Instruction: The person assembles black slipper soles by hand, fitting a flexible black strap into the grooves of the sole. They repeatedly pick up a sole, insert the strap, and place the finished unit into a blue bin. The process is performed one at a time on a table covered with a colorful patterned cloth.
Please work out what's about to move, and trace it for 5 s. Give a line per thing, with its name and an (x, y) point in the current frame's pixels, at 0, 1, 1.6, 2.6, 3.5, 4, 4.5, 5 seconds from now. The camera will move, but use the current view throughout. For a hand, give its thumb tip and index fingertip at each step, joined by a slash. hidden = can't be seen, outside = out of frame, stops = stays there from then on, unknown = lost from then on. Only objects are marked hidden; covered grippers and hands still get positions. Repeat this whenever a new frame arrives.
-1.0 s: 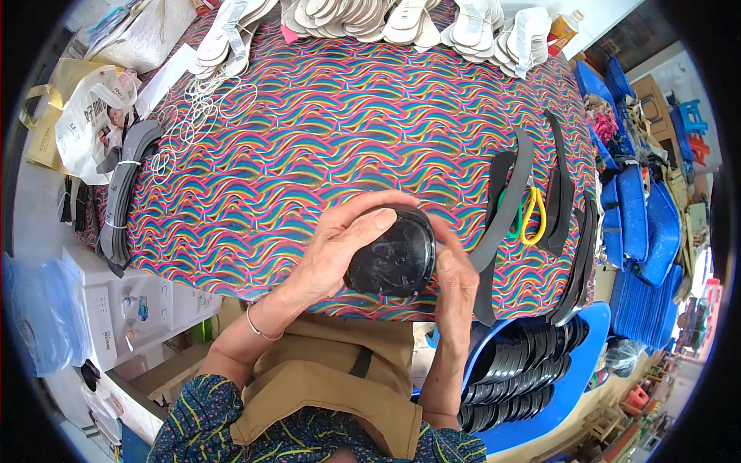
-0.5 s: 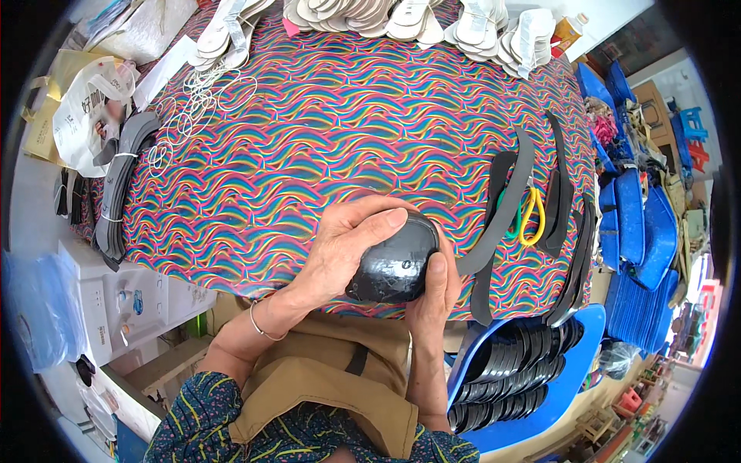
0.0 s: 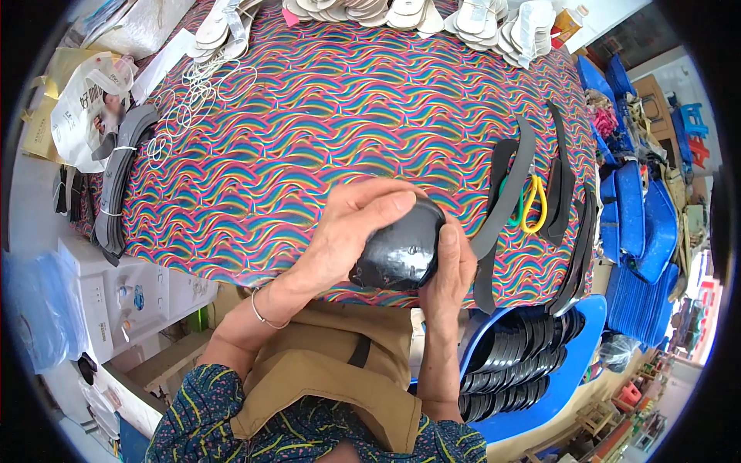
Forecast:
black slipper sole piece: (398, 245) (402, 217) (385, 202) (398, 221) (370, 211) (359, 226) stops
left hand: (404, 198)/(419, 197) (365, 153)/(420, 160) (332, 144)/(384, 147) (372, 154)/(409, 150) (336, 211)/(349, 174) (333, 197)/(342, 188) (345, 191)/(350, 186) (359, 180)/(364, 178)
right hand: (448, 230)/(428, 206) (398, 244)/(460, 197) (370, 243)/(430, 186) (418, 270)/(422, 275) (402, 215)/(417, 188) (391, 222)/(400, 191) stops

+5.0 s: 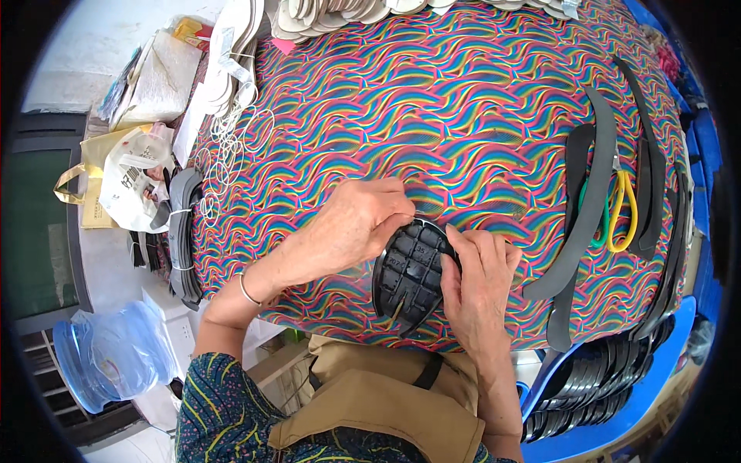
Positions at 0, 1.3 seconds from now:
left hand: (403, 219)/(408, 217) (436, 233)/(437, 231)
right hand: (449, 263)/(451, 228) (448, 277)/(462, 266)

